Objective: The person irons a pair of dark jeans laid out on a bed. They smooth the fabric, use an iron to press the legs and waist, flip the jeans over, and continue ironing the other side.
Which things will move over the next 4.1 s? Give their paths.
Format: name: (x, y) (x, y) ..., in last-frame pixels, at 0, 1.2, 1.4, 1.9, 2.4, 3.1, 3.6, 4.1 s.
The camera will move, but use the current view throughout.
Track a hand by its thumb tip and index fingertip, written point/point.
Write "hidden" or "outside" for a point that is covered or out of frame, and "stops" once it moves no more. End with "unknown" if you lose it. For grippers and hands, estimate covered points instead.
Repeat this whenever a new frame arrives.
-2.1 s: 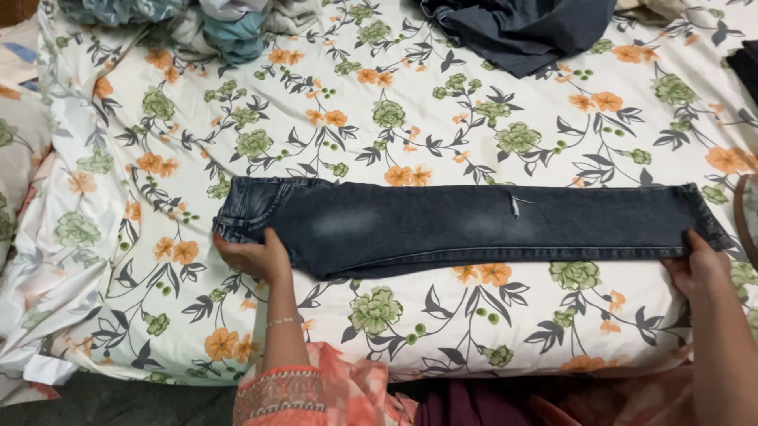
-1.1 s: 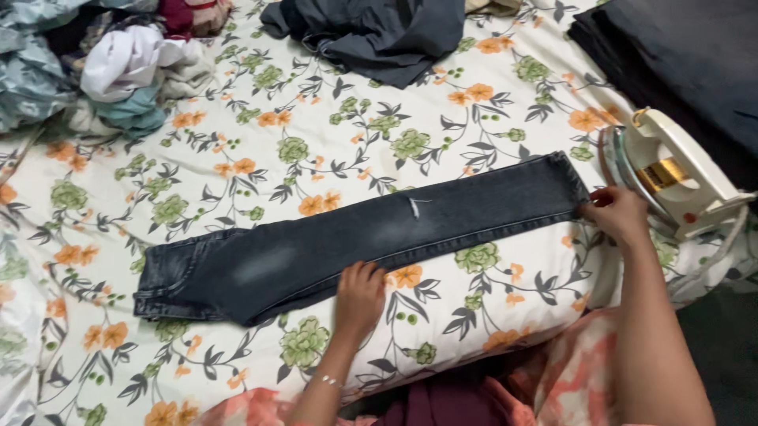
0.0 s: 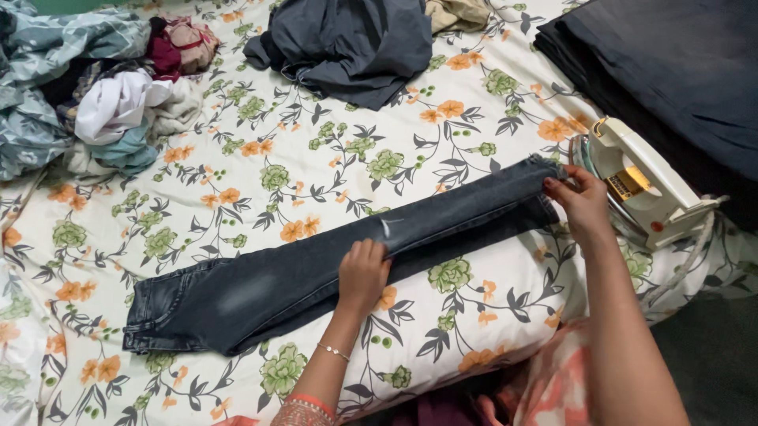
cream electric iron: (630, 186) (630, 186) (630, 186) (630, 186) (630, 186) (623, 188) (627, 194) (524, 195)
left hand: (391, 266)/(385, 258) (391, 286)/(398, 266) (393, 288)/(400, 266) (287, 316)/(293, 303) (349, 263)/(347, 250) (407, 256)/(395, 231) stops
right hand: (550, 183)/(553, 176) (542, 197)/(548, 184) (485, 210)/(494, 192) (469, 217)/(481, 189) (473, 223)/(481, 193) (625, 175)/(654, 176) (616, 180)/(637, 173) (520, 184)/(536, 176)

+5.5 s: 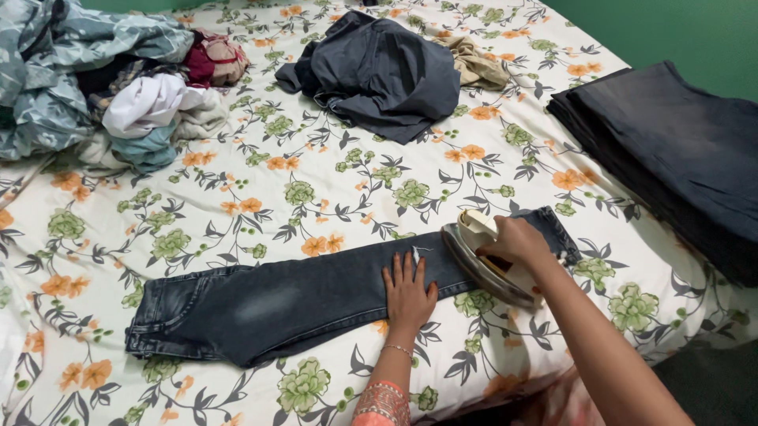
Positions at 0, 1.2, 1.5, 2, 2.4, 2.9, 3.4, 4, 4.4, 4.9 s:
cream electric iron: (493, 260) (508, 260) (534, 253) (534, 252) (531, 257) (541, 260) (538, 256) (525, 254) (509, 260) (505, 259)
left hand: (433, 284)/(419, 259) (431, 284)/(414, 249) (432, 284)/(414, 248) (432, 283)/(414, 248) (432, 284)/(414, 248) (431, 283)/(414, 248) (385, 306)/(375, 278) (315, 339)/(324, 317) (322, 338)/(331, 319) (322, 336)/(326, 323)
right hand: (476, 253)/(498, 237) (510, 218)/(501, 229) (520, 220)/(522, 236) (531, 213)/(525, 228) (547, 215)/(538, 227) (538, 222)/(532, 236) (530, 230)/(548, 225) (517, 213)/(541, 222) (493, 242)/(519, 233) (491, 224)/(515, 235)

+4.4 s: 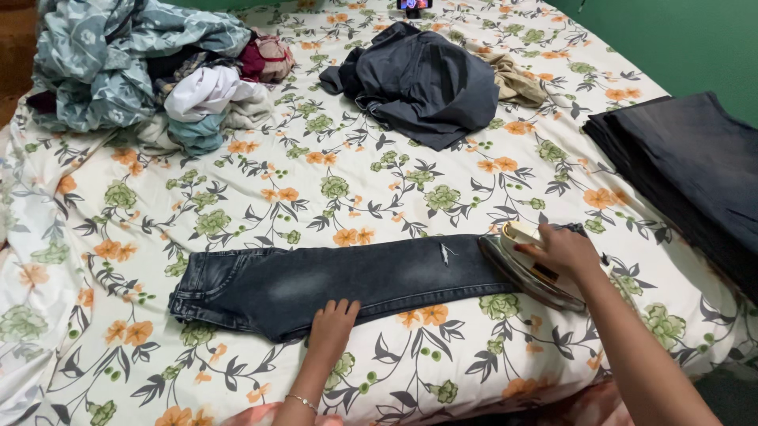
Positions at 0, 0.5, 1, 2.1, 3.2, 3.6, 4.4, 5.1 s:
cream electric iron: (533, 265) (530, 264) (511, 265) (479, 268) (457, 284) (443, 283) (429, 280) (410, 273)
left hand: (344, 320)/(355, 303) (344, 318)/(348, 307) (344, 317)/(347, 312) (339, 324)/(349, 307) (314, 322)/(322, 309) (306, 326)/(317, 319) (359, 309)/(332, 268) (346, 302)/(319, 272)
right hand: (519, 246)/(544, 241) (518, 229)/(541, 242) (494, 234)/(517, 245) (464, 239)/(489, 246) (436, 278)/(461, 268) (416, 253)/(446, 258) (406, 252)/(435, 258) (382, 259)/(412, 260)

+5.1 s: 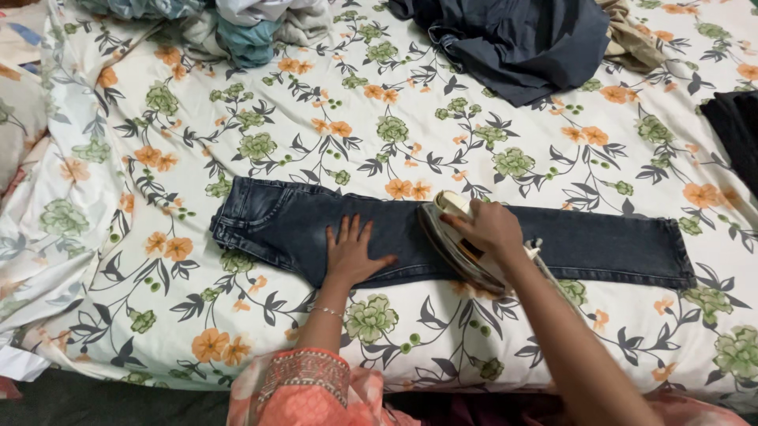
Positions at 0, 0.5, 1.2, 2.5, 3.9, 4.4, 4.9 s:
cream electric iron: (469, 243) (458, 250) (448, 251) (375, 235) (369, 233) (356, 243) (354, 233)
left hand: (393, 258)/(366, 222) (267, 241)/(233, 240) (343, 274)/(343, 259) (336, 264)/(317, 251) (328, 277)/(317, 261) (318, 269)/(305, 269) (322, 277)/(302, 262)
right hand: (442, 222)/(471, 229) (437, 235)/(463, 229) (426, 255)/(460, 236) (354, 228)/(384, 217) (334, 222)/(370, 212) (330, 244)/(362, 221) (322, 217)/(355, 211)

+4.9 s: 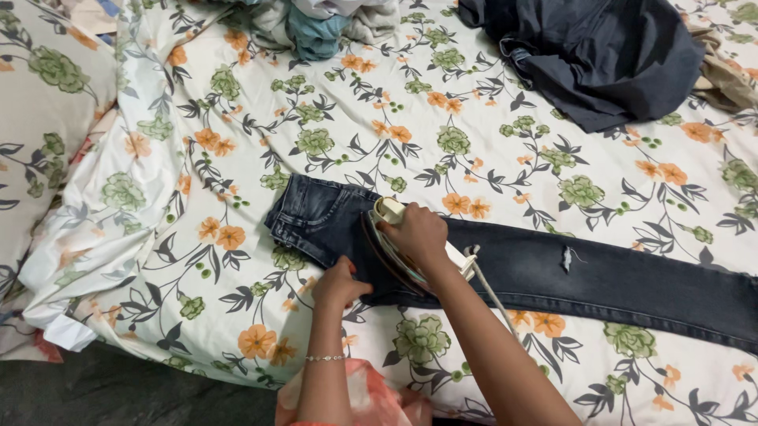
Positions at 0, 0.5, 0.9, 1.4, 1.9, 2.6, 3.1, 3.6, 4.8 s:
cream electric iron: (409, 246) (400, 254) (381, 237) (355, 221) (337, 217) (343, 209) (407, 233) (435, 236) (495, 264)
left hand: (370, 287)/(350, 269) (343, 265)/(311, 221) (338, 260)/(301, 207) (342, 257)/(292, 206) (338, 260)/(291, 210) (333, 244)/(291, 216) (330, 246)/(296, 222) (369, 241)/(354, 215) (375, 243)/(361, 222)
right hand: (378, 226)/(411, 222) (373, 246)/(407, 231) (354, 234)/(389, 221) (327, 217)/(361, 204) (311, 212)/(342, 192) (313, 205)/(344, 187) (381, 224)/(412, 208) (405, 224)/(441, 214) (462, 241)/(493, 240)

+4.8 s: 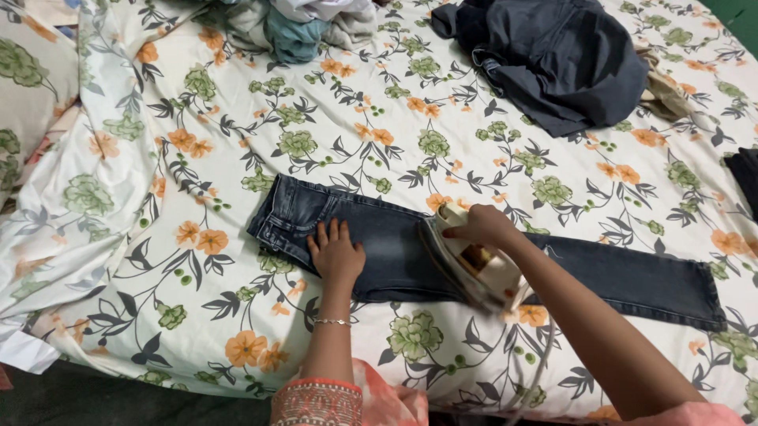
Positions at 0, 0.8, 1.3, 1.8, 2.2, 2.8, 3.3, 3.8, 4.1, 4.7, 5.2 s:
cream electric iron: (474, 258) (438, 267) (469, 272) (488, 275) (503, 278) (519, 285) (566, 293) (604, 294) (612, 285) (640, 288) (677, 296)
left hand: (357, 241)/(342, 221) (386, 250)/(376, 226) (383, 247)/(374, 226) (382, 247)/(373, 225) (436, 238)/(439, 225) (449, 247)/(454, 227) stops
right hand: (442, 236)/(471, 235) (432, 236)/(432, 244) (458, 240)/(456, 244) (480, 243)/(478, 250) (495, 247)/(491, 250) (513, 255)/(506, 256) (559, 264)/(552, 268) (602, 265)/(591, 270) (620, 256)/(611, 263) (662, 256)/(649, 263) (689, 267)/(673, 274)

